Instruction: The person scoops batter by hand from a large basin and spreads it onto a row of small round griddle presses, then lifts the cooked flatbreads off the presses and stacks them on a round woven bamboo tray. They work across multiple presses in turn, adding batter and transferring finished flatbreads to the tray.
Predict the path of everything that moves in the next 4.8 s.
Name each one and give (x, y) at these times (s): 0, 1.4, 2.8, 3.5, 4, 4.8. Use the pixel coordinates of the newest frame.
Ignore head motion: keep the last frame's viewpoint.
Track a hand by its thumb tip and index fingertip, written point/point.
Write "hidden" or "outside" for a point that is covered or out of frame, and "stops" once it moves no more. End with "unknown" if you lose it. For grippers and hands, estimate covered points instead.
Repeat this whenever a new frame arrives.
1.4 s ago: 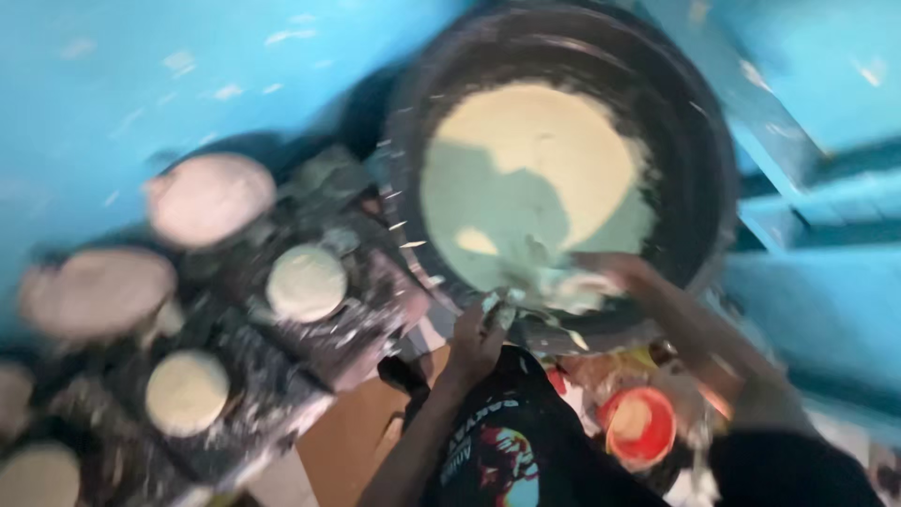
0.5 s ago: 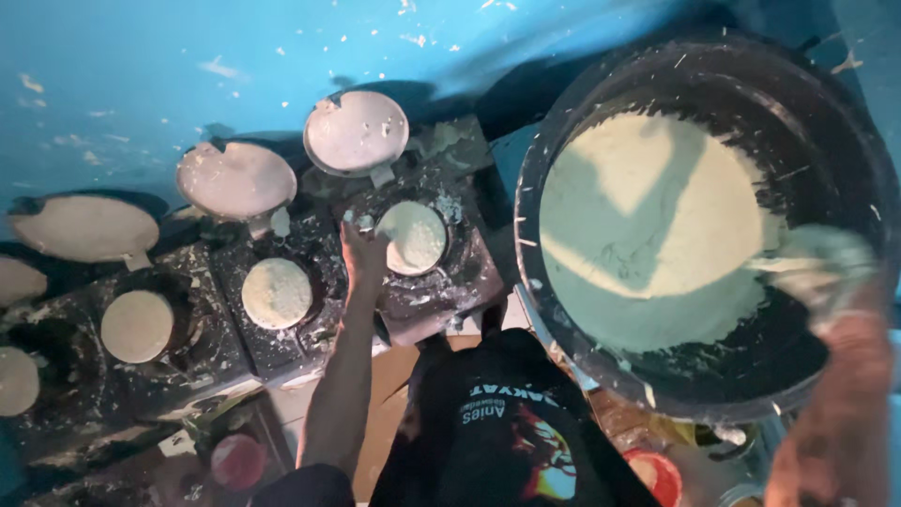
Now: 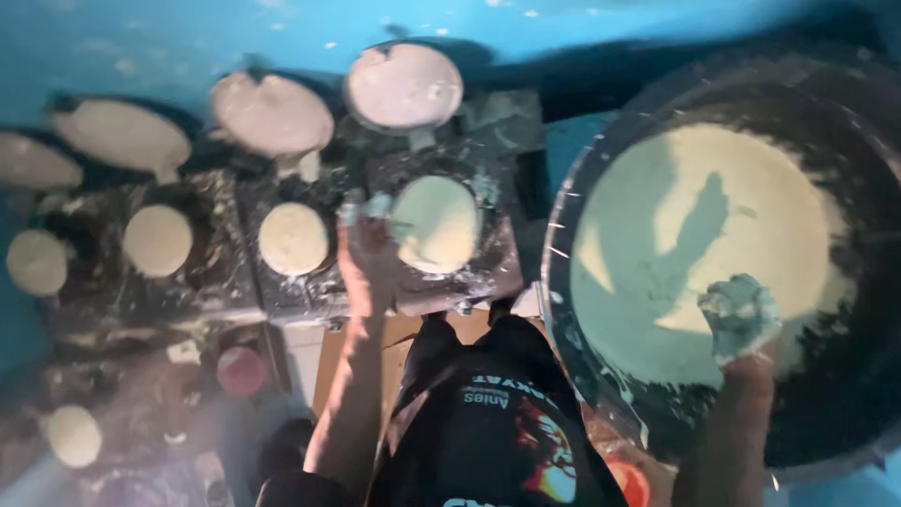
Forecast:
stack of thin round flatbreads: (435, 224) (284, 234) (139, 240) (113, 251) (112, 256) (136, 248)
lump of sticky pale dough: (739, 315) (421, 236) (441, 242) (339, 232) (307, 247) (332, 243)
left hand: (354, 223)/(368, 210) (328, 261)/(300, 221) (148, 242)/(109, 210) (166, 278)/(152, 250) (174, 291)/(142, 261) (213, 236)/(157, 213)
right hand: (776, 290)/(742, 274) (412, 253)/(415, 219) (430, 209)/(404, 223) (320, 247)/(327, 228) (294, 258)/(303, 241) (332, 212)/(324, 218)

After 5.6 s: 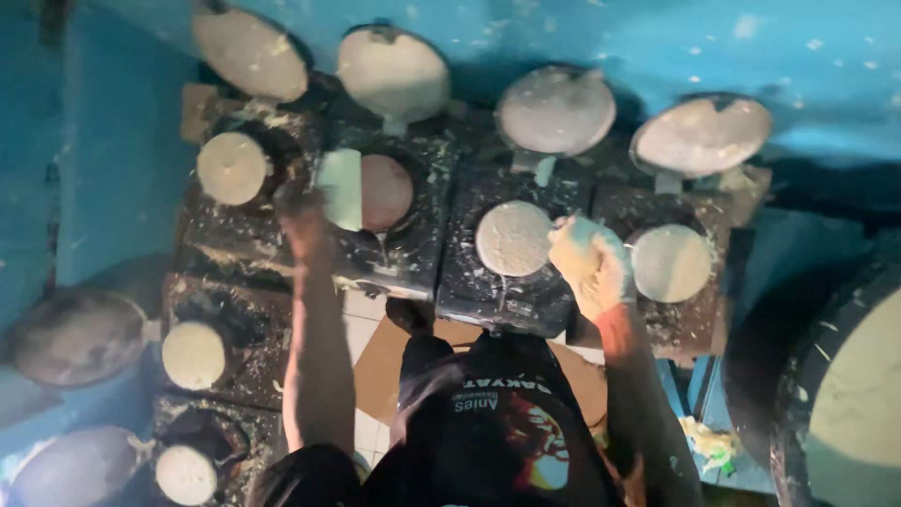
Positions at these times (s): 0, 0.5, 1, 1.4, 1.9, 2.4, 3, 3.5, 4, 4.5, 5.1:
stack of thin round flatbreads: (341, 189) (143, 328) (176, 357) (180, 357) (157, 343) stops
lump of sticky pale dough: (586, 256) (380, 182) (406, 164) (418, 156) (398, 177) (454, 183) (461, 240) (464, 226) (417, 249) (438, 240) (420, 214)
left hand: (321, 192)/(287, 181) (156, 349)/(118, 325) (210, 378)/(185, 358) (217, 392)/(183, 364) (220, 279)/(189, 252) (232, 198)/(201, 153) (224, 192)/(195, 145) (237, 205)/(217, 167) (255, 211)/(237, 162) (257, 174)/(222, 137) (264, 195)/(230, 167)
right hand: (605, 243)/(588, 249) (372, 161)/(381, 158) (376, 187)/(398, 174) (385, 187)/(411, 175) (370, 194)/(398, 178) (452, 142)/(441, 175) (471, 204)/(439, 225) (493, 203)/(453, 195) (446, 230)/(424, 213) (441, 229)/(422, 217) (430, 204)/(413, 191)

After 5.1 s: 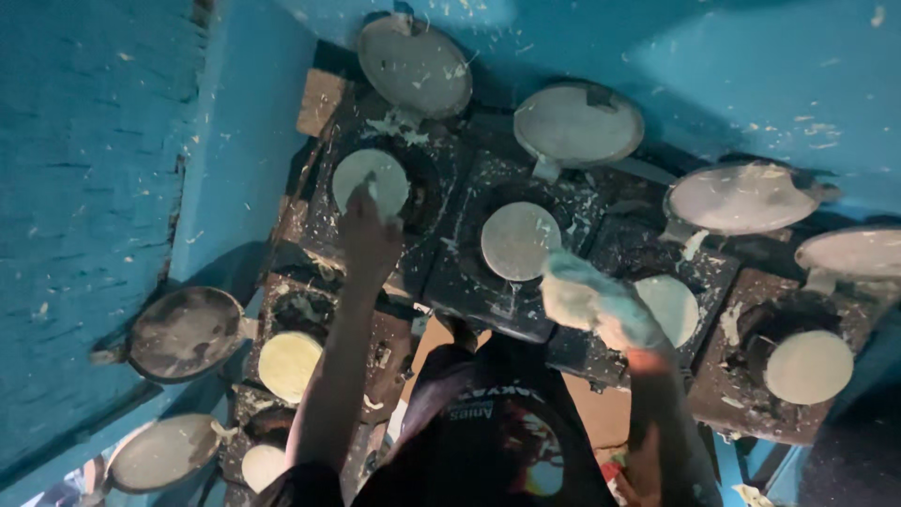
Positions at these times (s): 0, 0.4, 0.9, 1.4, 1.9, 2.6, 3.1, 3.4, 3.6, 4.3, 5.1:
stack of thin round flatbreads: (291, 365) (291, 365) (291, 365) (296, 363) (293, 364) (281, 374) (287, 369) (273, 383) (251, 401) (286, 384) (253, 486)
lump of sticky pale dough: (588, 296) (570, 295) (513, 198) (383, 177) (404, 148) (396, 149) (441, 78) (449, 134) (459, 150) (440, 279) (291, 366)
left hand: (392, 218)/(363, 183) (361, 192)/(359, 168) (262, 324)/(252, 316) (326, 393)/(314, 383) (341, 384)/(308, 356) (339, 393)/(296, 368) (332, 390)/(312, 374) (271, 399)/(261, 387) (232, 420)/(211, 411) (322, 403)/(297, 379) (288, 492)/(247, 485)
right hand: (608, 293)/(580, 264) (590, 280)/(564, 263) (498, 201)/(487, 191) (372, 205)/(378, 181) (399, 196)/(410, 179) (377, 179)/(390, 160) (429, 107)/(454, 100) (434, 148)/(460, 139) (443, 128)/(439, 138) (438, 254)/(403, 246) (288, 388)/(275, 368)

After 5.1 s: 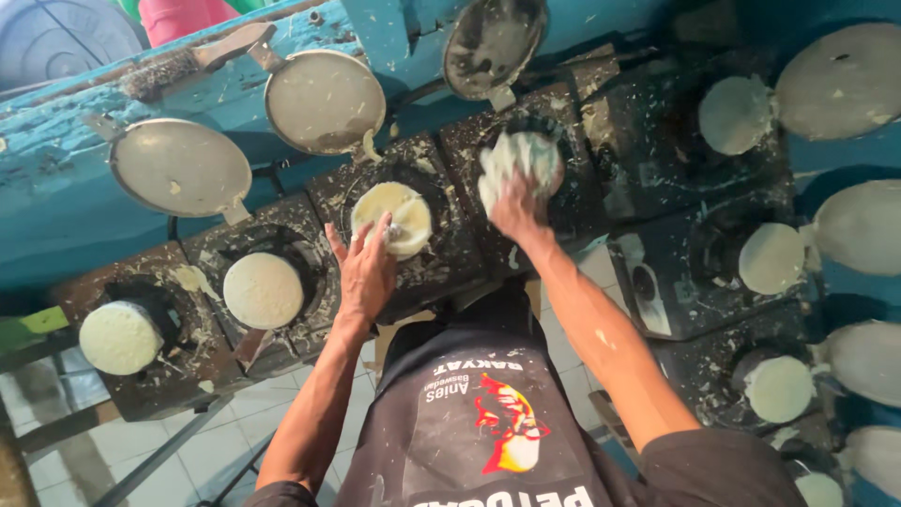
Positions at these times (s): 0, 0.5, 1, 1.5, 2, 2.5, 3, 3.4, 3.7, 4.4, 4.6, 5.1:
stack of thin round flatbreads: (391, 220) (391, 220) (391, 220) (391, 221) (390, 215) (241, 246) (258, 290) stops
lump of sticky pale dough: (518, 166) (517, 167) (520, 170) (611, 118) (634, 188) (400, 210) (411, 205) (411, 222) (393, 221) (459, 176) (455, 200) (463, 263)
left hand: (390, 257)/(386, 213) (411, 257)/(395, 195) (409, 258)/(394, 203) (408, 282)/(399, 226) (390, 247)/(374, 200) (251, 281)/(217, 236) (279, 346)/(263, 302) (301, 325)/(273, 282) (304, 335)/(271, 290) (302, 335)/(272, 300) (290, 326)/(253, 294) (294, 305)/(240, 269)
right hand: (490, 179)/(499, 154) (485, 179)/(486, 162) (516, 155)/(516, 135) (625, 109)/(609, 92) (618, 169)/(604, 171) (398, 230)/(387, 221) (395, 207)/(405, 179) (381, 227)/(384, 193) (373, 225)/(369, 195) (476, 128)/(437, 138) (483, 161)/(444, 170) (477, 216)/(428, 232)

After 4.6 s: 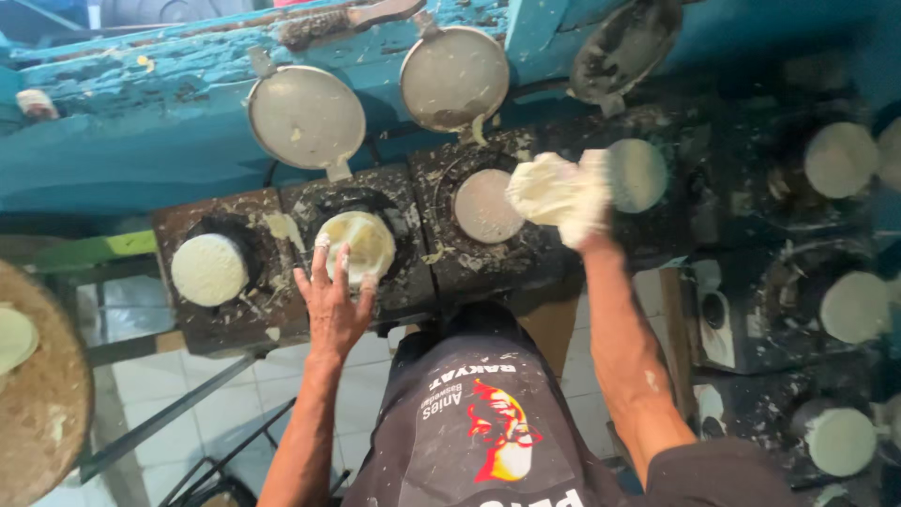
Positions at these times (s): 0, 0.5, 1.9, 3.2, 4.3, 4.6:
stack of thin round flatbreads: (355, 246) (353, 243) (226, 266) (219, 257) (218, 266) (208, 242)
lump of sticky pale dough: (559, 193) (567, 251) (373, 235) (424, 183) (397, 302) (408, 287)
left hand: (375, 287)/(349, 248) (377, 268)/(338, 223) (213, 320)/(196, 282) (239, 279)/(174, 243) (233, 298)/(209, 254) (181, 263)/(138, 231)
right hand: (598, 159)/(553, 162) (590, 209)/(538, 216) (359, 235)/(369, 207) (425, 176)/(416, 167) (411, 267)/(373, 271) (411, 259)/(394, 247)

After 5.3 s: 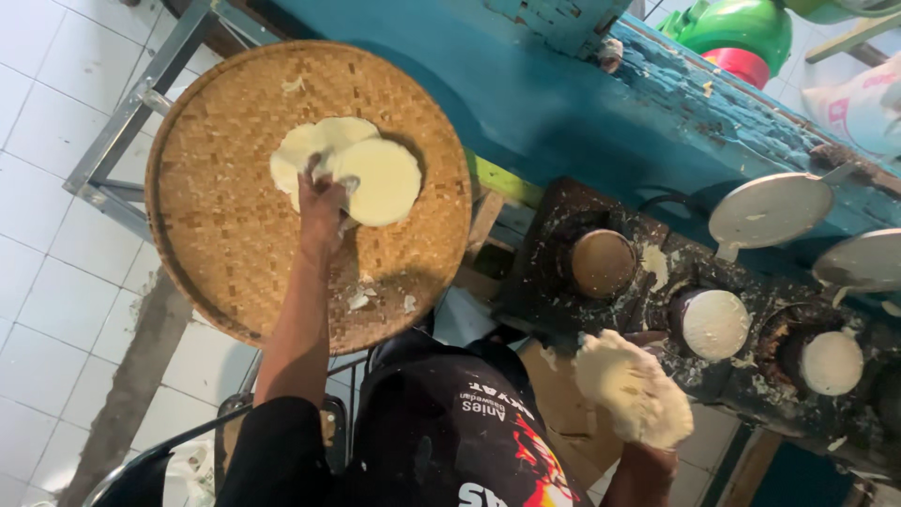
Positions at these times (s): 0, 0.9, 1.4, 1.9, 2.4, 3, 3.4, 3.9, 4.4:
lump of sticky pale dough: (632, 387) (662, 334) (613, 263) (608, 260) (649, 264) (636, 258) outside outside outside
left hand: (347, 178)/(321, 148) (439, 223)/(417, 184) (526, 243)/(535, 236) (527, 243)/(539, 241) (521, 246)/(531, 241) (508, 287)/(513, 271) (572, 432)/(579, 413) outside outside
right hand: (644, 362)/(620, 334) (644, 325)/(647, 299) (596, 267)/(602, 247) (600, 262)/(610, 243) (646, 267)/(653, 248) (652, 254)/(645, 239) outside/(738, 488) outside outside

